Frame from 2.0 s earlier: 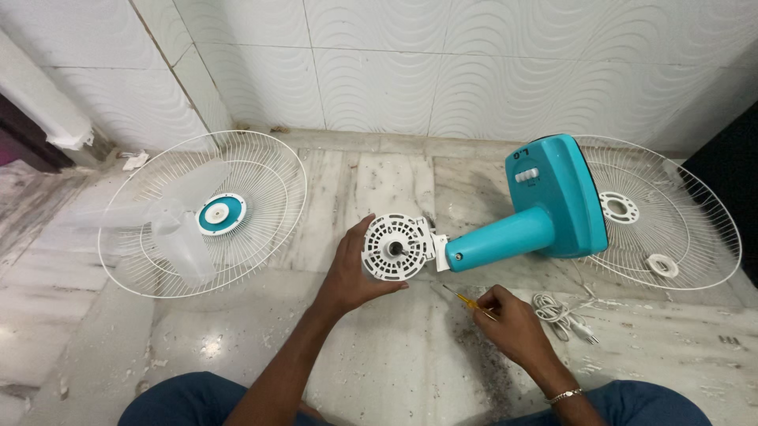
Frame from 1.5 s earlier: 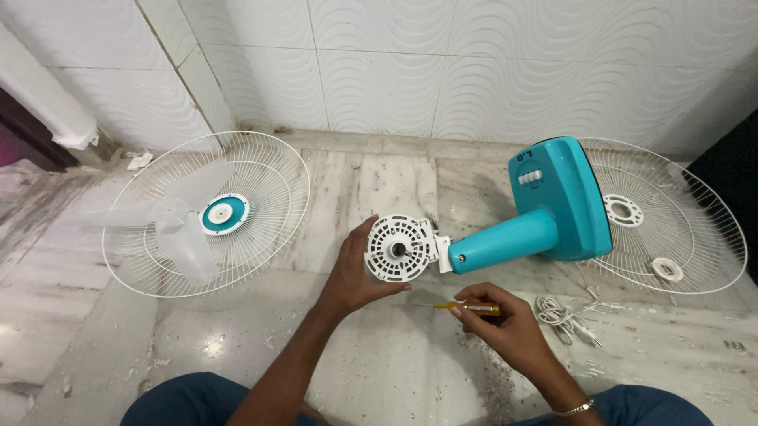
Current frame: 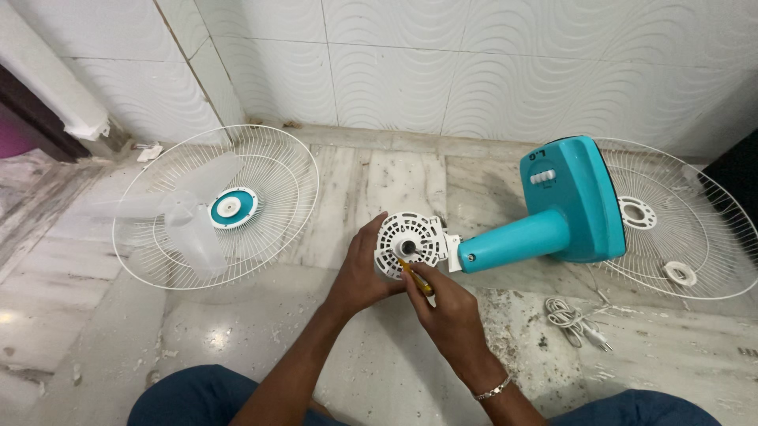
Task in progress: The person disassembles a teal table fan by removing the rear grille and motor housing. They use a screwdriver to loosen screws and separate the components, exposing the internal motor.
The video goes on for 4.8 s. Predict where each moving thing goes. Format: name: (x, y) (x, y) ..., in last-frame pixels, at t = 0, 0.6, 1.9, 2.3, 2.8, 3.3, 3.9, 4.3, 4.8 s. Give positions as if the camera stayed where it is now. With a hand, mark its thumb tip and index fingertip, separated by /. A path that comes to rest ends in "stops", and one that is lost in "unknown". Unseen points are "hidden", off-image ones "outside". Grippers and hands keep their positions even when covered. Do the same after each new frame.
yellow-handled screwdriver: (412, 273) hidden (409, 272) (405, 271) (411, 271) (416, 271) (431, 266) (419, 272) (416, 273)
right hand: (404, 283)/(411, 266) (415, 273)/(403, 266) (403, 280)/(412, 267) (395, 276)/(406, 271) (419, 271)/(405, 264) (417, 281)/(407, 261) (422, 268)/(427, 260) (410, 275)/(416, 263) (408, 277)/(416, 263)

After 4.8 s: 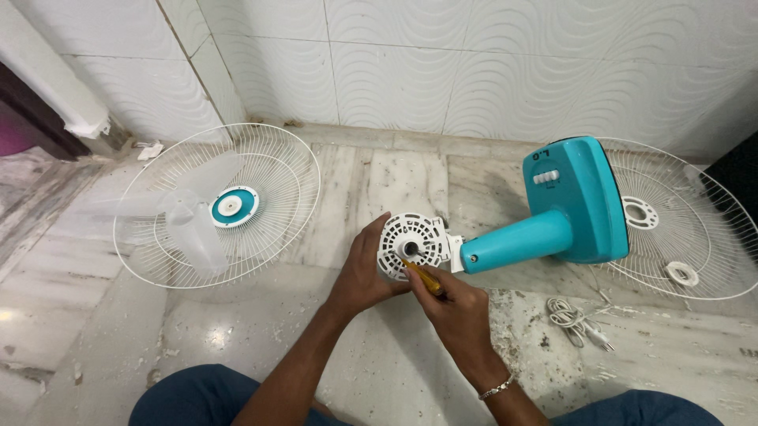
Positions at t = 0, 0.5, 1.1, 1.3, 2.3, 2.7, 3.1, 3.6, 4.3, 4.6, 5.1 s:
yellow-handled screwdriver: (419, 273) (404, 265) (423, 266) (430, 265) (420, 271) (424, 269) (430, 265) (437, 261) (418, 273) stops
right hand: (411, 277)/(419, 263) (416, 286)/(405, 266) (419, 277)/(424, 257) (426, 272)/(432, 258) (417, 279)/(418, 260) (423, 274)/(403, 257) (418, 272)/(398, 261) (432, 271)/(439, 252) (411, 281)/(415, 263) (410, 277)/(415, 259) (405, 276)/(411, 258)

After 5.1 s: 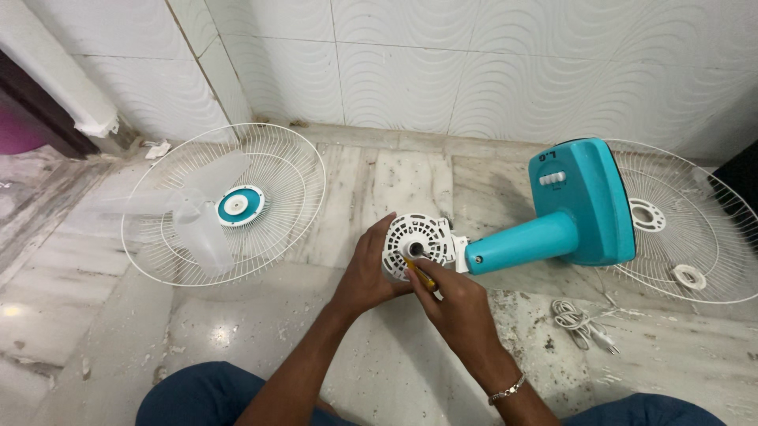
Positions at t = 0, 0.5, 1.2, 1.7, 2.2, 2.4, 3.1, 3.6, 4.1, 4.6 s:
yellow-handled screwdriver: (418, 272) (420, 272) hidden hidden (437, 268) (424, 270) (422, 273) (422, 274) (423, 276) (414, 262)
right hand: (410, 278)/(415, 259) (411, 278)/(418, 260) (414, 275)/(399, 266) (429, 284)/(413, 265) (420, 275)/(429, 262) (416, 281)/(421, 260) (414, 280)/(419, 263) (415, 280)/(422, 265) (413, 281)/(419, 265) (427, 294)/(406, 269)

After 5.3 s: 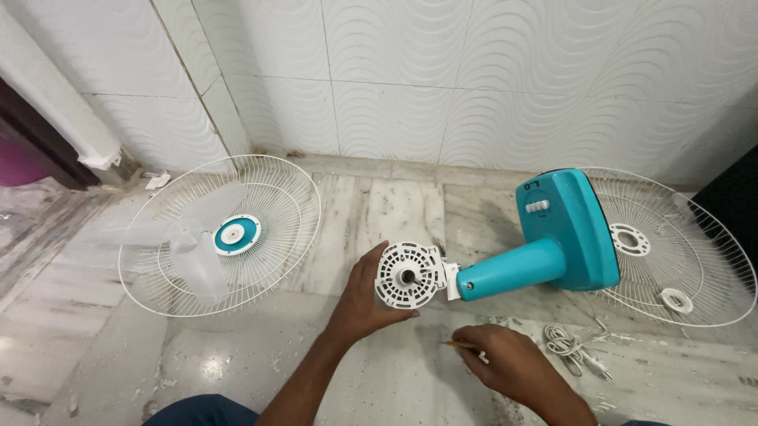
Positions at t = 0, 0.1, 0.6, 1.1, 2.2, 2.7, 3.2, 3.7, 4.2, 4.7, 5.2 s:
yellow-handled screwdriver: (456, 343) (477, 345) (482, 352) hidden (488, 367) stops
small metal screw: hidden hidden hidden hidden hidden hidden hidden hidden hidden (545, 278) (709, 370)
right hand: (460, 355)/(452, 340) (476, 353)/(471, 338) (489, 361)/(501, 361) (419, 308)/(421, 290) (391, 282)/(399, 277) (389, 282)/(396, 272) (396, 281)/(392, 271) (389, 281)/(390, 268) (395, 273)/(397, 263) (551, 283)/(555, 275) (714, 373)/(713, 364)

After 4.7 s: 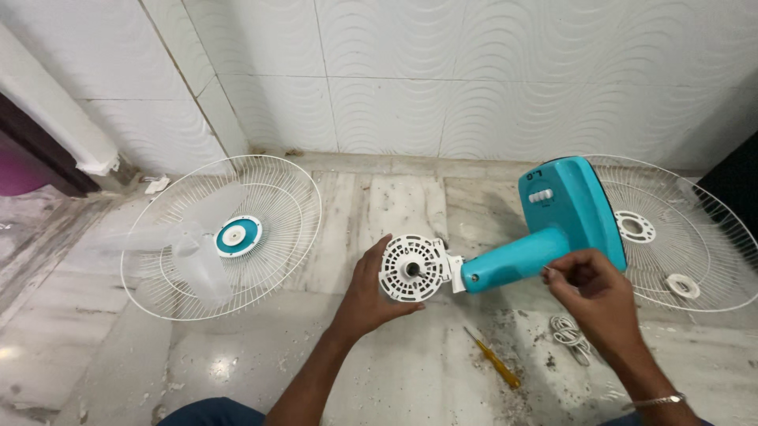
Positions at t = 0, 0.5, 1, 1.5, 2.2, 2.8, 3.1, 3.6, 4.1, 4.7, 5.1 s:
yellow-handled screwdriver: (493, 359) (493, 359) (493, 359) (493, 359) (493, 359) (493, 359) (493, 359) (493, 359) (493, 359) (485, 351) (532, 307)
small metal screw: (546, 270) (715, 358) outside outside hidden hidden outside outside hidden hidden hidden
right hand: (552, 275)/(557, 266) (720, 360)/(719, 351) outside (757, 376)/outside (740, 374)/(749, 373) (713, 325)/(719, 323) (542, 300)/(546, 297) (495, 316)/(497, 296) (484, 327)/(491, 315) (496, 366)/(495, 351) (509, 297)/(513, 278)

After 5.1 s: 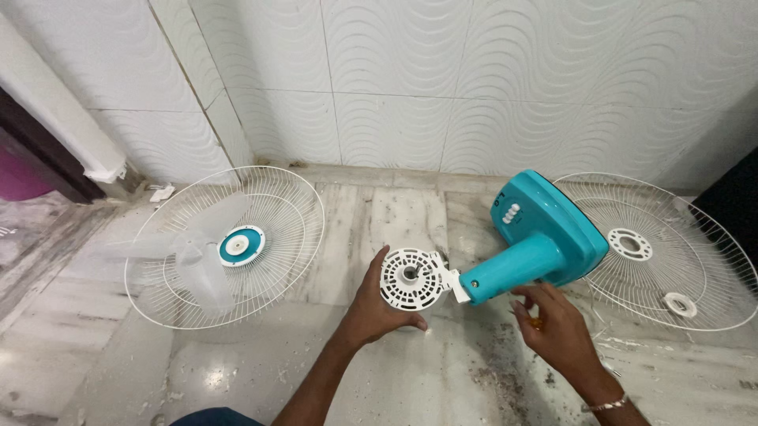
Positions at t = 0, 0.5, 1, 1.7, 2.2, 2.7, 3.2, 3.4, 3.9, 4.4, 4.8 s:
teal table fan body with white motor housing: (518, 264) (524, 275) (532, 298) (537, 293) stops
yellow-handled screwdriver: (533, 319) (488, 311) (500, 328) (485, 280) (512, 294) (523, 290) (515, 295) (520, 291) (485, 285) (487, 299) (474, 296)
left hand: (427, 329)/(385, 248) (426, 320)/(390, 251) (418, 328)/(396, 254) (418, 327)/(395, 251) (425, 321)/(382, 244) (435, 310)/(399, 245) (436, 307)/(399, 246) (434, 313)/(397, 251) (444, 322)/(394, 252) (435, 309)/(396, 253) (436, 311)/(398, 254)
right hand: (510, 310)/(514, 291) (486, 323)/(477, 272) (469, 340)/(482, 285) (482, 283)/(475, 273) (509, 290)/(514, 284) (524, 292)/(515, 278) (517, 294)/(506, 285) (521, 292)/(510, 278) (485, 290)/(483, 281) (484, 301)/(487, 291) (466, 304)/(474, 291)

